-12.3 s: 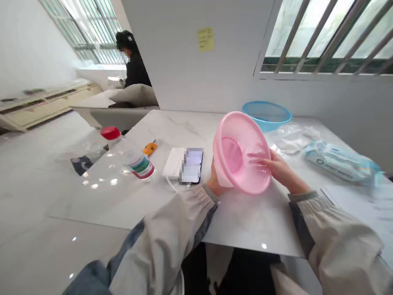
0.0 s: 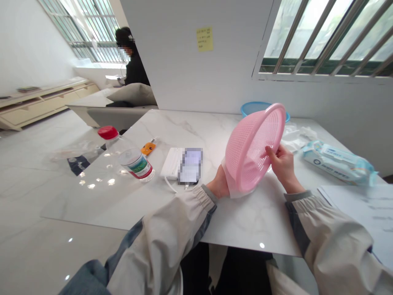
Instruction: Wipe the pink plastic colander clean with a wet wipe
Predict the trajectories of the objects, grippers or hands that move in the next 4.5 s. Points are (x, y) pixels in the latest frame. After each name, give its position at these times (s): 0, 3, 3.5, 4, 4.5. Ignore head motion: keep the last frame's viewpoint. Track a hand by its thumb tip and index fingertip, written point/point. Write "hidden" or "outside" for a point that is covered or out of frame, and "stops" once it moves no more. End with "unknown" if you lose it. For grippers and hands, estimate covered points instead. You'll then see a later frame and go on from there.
pink plastic colander: (254, 150) (254, 138) (272, 133) (270, 131) (258, 135)
white wet wipe: (232, 185) (231, 170) (232, 171) (229, 168) (227, 168)
left hand: (240, 153)/(256, 160) (227, 149)/(241, 151) (225, 150)/(239, 152) (221, 144)/(240, 147) (221, 146)/(234, 147)
right hand: (265, 145)/(268, 152) (266, 147)/(268, 149) (285, 141)/(285, 151) (297, 141)/(293, 146) (277, 144)/(286, 134)

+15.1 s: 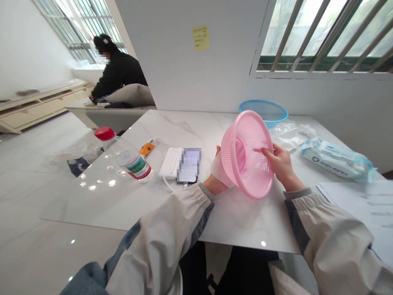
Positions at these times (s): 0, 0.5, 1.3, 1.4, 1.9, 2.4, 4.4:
pink plastic colander: (247, 155) (249, 154) (255, 145) (252, 146) (255, 142) (249, 148) hidden
white wet wipe: (219, 170) (221, 170) (229, 165) (228, 168) (227, 161) (223, 165) (233, 173)
left hand: (219, 144)/(245, 144) (220, 146)/(245, 148) (217, 147)/(243, 147) (218, 147)/(243, 146) (225, 152)/(236, 149) (231, 150)/(241, 149) (248, 154)/(254, 163)

